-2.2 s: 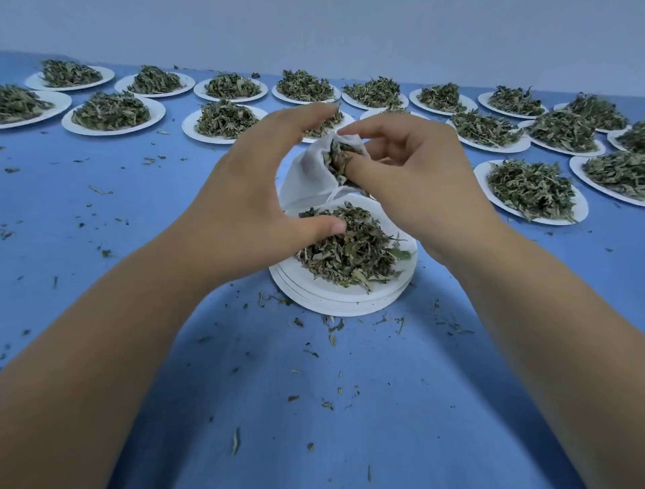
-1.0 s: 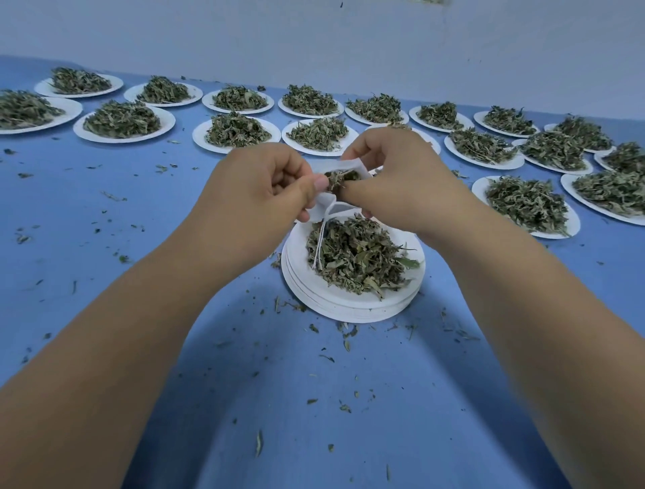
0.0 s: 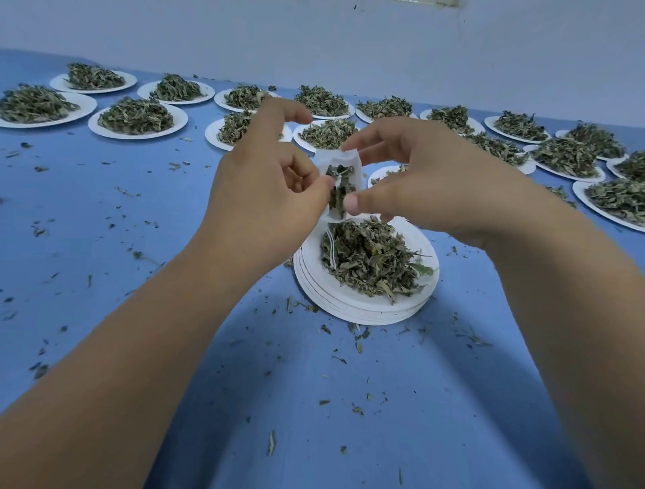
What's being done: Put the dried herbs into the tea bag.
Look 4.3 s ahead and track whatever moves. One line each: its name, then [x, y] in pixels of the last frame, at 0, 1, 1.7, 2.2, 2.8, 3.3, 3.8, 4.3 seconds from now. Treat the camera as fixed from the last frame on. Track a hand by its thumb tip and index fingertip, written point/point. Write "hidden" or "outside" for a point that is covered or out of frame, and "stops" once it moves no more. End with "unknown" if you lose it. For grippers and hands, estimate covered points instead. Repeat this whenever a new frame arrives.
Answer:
white drawstring tea bag: [337, 184] [338, 229] [334, 215] [309, 207] [302, 182] [318, 190] [295, 200] [323, 207]
left hand: [331, 177]/[312, 122] [347, 203]/[356, 171] [334, 188]/[343, 180] [342, 250]/[324, 102] [308, 217]/[299, 172] [303, 217]/[312, 186] [260, 222]/[294, 187] [303, 229]/[315, 198]
right hand: [343, 203]/[344, 152] [334, 205]/[326, 191] [344, 204]/[341, 198] [315, 192]/[308, 181] [342, 149]/[342, 158] [307, 206]/[332, 222] [370, 250]/[350, 234] [364, 211]/[369, 182]

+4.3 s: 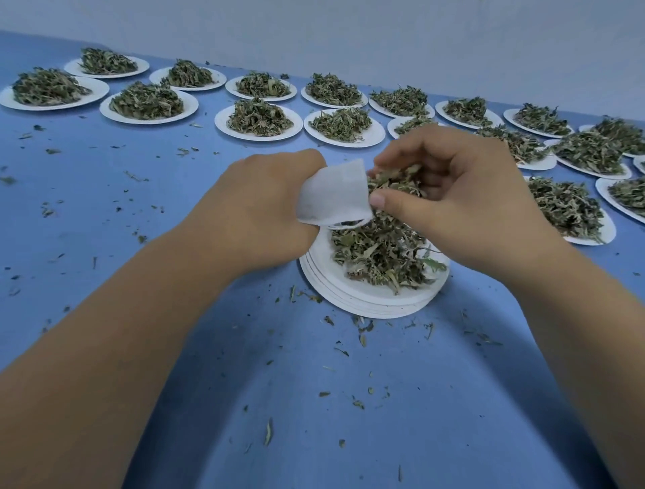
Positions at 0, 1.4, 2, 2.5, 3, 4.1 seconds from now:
white drawstring tea bag: [331, 196] [344, 203] [349, 205] [353, 199] [348, 201] [345, 170]
bunch of dried herbs: [385, 237] [391, 262] stops
left hand: [310, 217]/[323, 186] [329, 212]/[338, 184] [342, 218]/[345, 190] [348, 222]/[348, 187] [354, 220]/[355, 198] [337, 204]/[343, 152]
right hand: [373, 199]/[379, 168] [386, 223]/[351, 190] [352, 206]/[338, 197] [386, 194]/[393, 170] [365, 202]/[354, 233] [381, 175]/[356, 168]

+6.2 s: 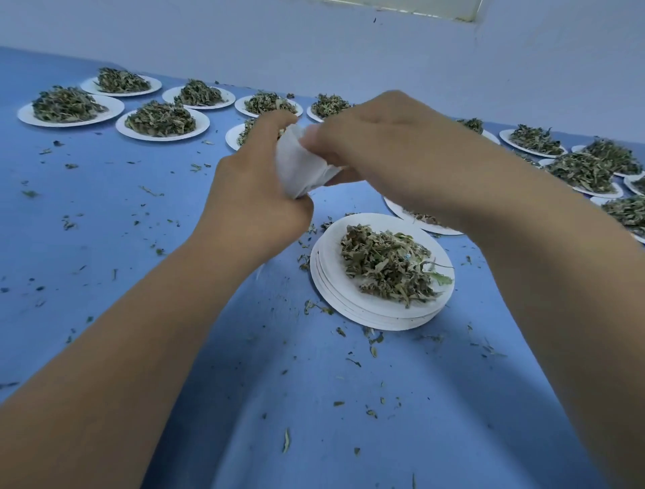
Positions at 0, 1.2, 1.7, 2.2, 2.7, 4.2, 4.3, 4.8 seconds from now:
white drawstring tea bag: [300, 163] [346, 229] [354, 238] [356, 237] [356, 237] [356, 242] [359, 242] [341, 239]
bunch of dried herbs: [389, 264] [395, 215] [400, 238] [387, 257] [391, 263] [390, 280] [390, 280] [380, 264]
left hand: [298, 191]/[297, 125] [324, 244]/[339, 211] [338, 255]/[344, 221] [343, 256]/[346, 224] [351, 253]/[348, 226] [346, 253]/[351, 227] [349, 250]/[351, 230] [334, 247]/[348, 220]
right hand: [308, 137]/[304, 176] [360, 227]/[366, 209] [365, 237]/[364, 219] [368, 237]/[368, 225] [386, 240]/[361, 228] [359, 234]/[380, 233] [361, 236]/[366, 235] [374, 271]/[362, 243]

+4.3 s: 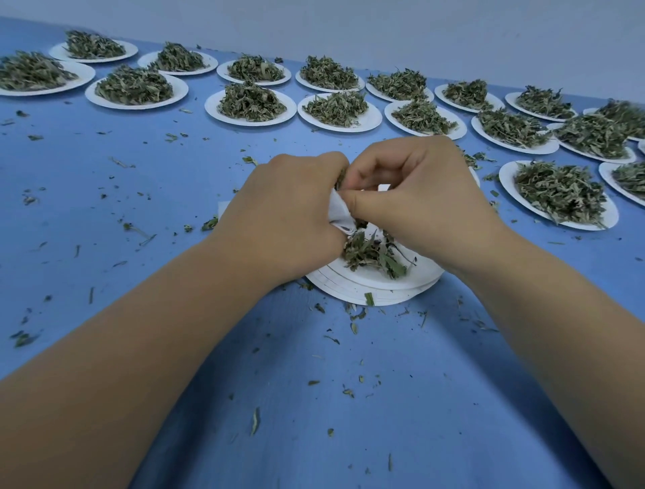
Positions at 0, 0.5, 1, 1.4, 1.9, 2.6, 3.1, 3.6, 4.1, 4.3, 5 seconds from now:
white drawstring tea bag: [340, 212] [323, 210] [321, 208] [323, 207] [325, 208] [325, 212] [336, 222] [320, 157] [327, 150] [331, 161] [293, 140]
bunch of dried herbs: [373, 253] [361, 235] [363, 223] [360, 232] [379, 205] [339, 209] [357, 254] stops
left hand: [329, 221]/[331, 199] [316, 218]/[330, 189] [308, 216]/[327, 191] [307, 218]/[332, 181] [313, 224]/[333, 168] [317, 224]/[338, 150] [320, 219]/[369, 120] [360, 187]/[345, 80] [321, 151]/[307, 128] [328, 151]/[298, 122] [306, 173]/[288, 104]
right hand: [341, 204]/[345, 203] [353, 243]/[344, 214] [345, 229]/[344, 189] [337, 250]/[342, 201] [348, 215]/[351, 215] [345, 211]/[326, 196] [327, 206]/[337, 177] [328, 159]/[324, 144] [331, 150]/[331, 140] [329, 155]/[332, 147] [297, 140]/[303, 125]

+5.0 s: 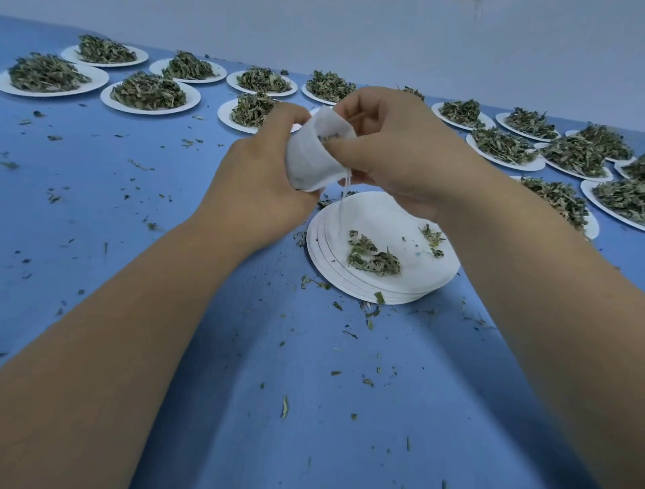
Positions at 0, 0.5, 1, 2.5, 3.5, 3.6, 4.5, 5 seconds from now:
white drawstring tea bag: [316, 151] [316, 140] [333, 180] [347, 180] [336, 175] [338, 168] [327, 160] [332, 161]
bunch of dried herbs: [372, 256] [359, 251] [363, 259] [427, 168] [359, 132] [352, 128] [347, 126] [358, 149]
left hand: [326, 181]/[313, 119] [310, 171]/[310, 137] [327, 207]/[322, 183] [321, 208]/[334, 172] [321, 198]/[325, 177] [322, 194]/[318, 178] [320, 187]/[308, 181] [322, 191]/[323, 177]
right hand: [322, 151]/[326, 138] [373, 243]/[392, 249] [338, 263]/[337, 245] [428, 93]/[441, 131] [320, 35]/[291, 82] [345, 28]/[308, 60] [391, 125]/[362, 107] [405, 129]/[364, 126]

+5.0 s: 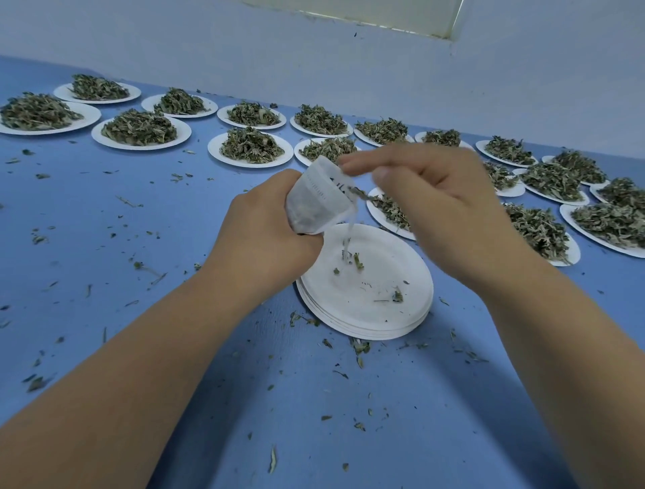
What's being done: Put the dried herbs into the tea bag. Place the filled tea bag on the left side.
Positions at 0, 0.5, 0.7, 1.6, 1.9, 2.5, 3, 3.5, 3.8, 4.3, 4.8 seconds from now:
white drawstring tea bag: [319, 199] [326, 211] [324, 222] [286, 201] [307, 225] [297, 210] outside outside outside outside outside
left hand: [309, 227]/[310, 214] [347, 232]/[323, 206] [332, 240]/[327, 222] [287, 211]/[280, 190] [307, 239]/[314, 211] [307, 224]/[303, 212] [112, 108]/[89, 96] outside outside outside outside
right hand: [386, 171]/[347, 169] [365, 207]/[332, 221] [354, 215]/[336, 240] [349, 256]/[337, 259] [347, 198]/[345, 186] [324, 218]/[304, 199] [88, 225]/[104, 165] outside outside outside [80, 96]/[86, 95]

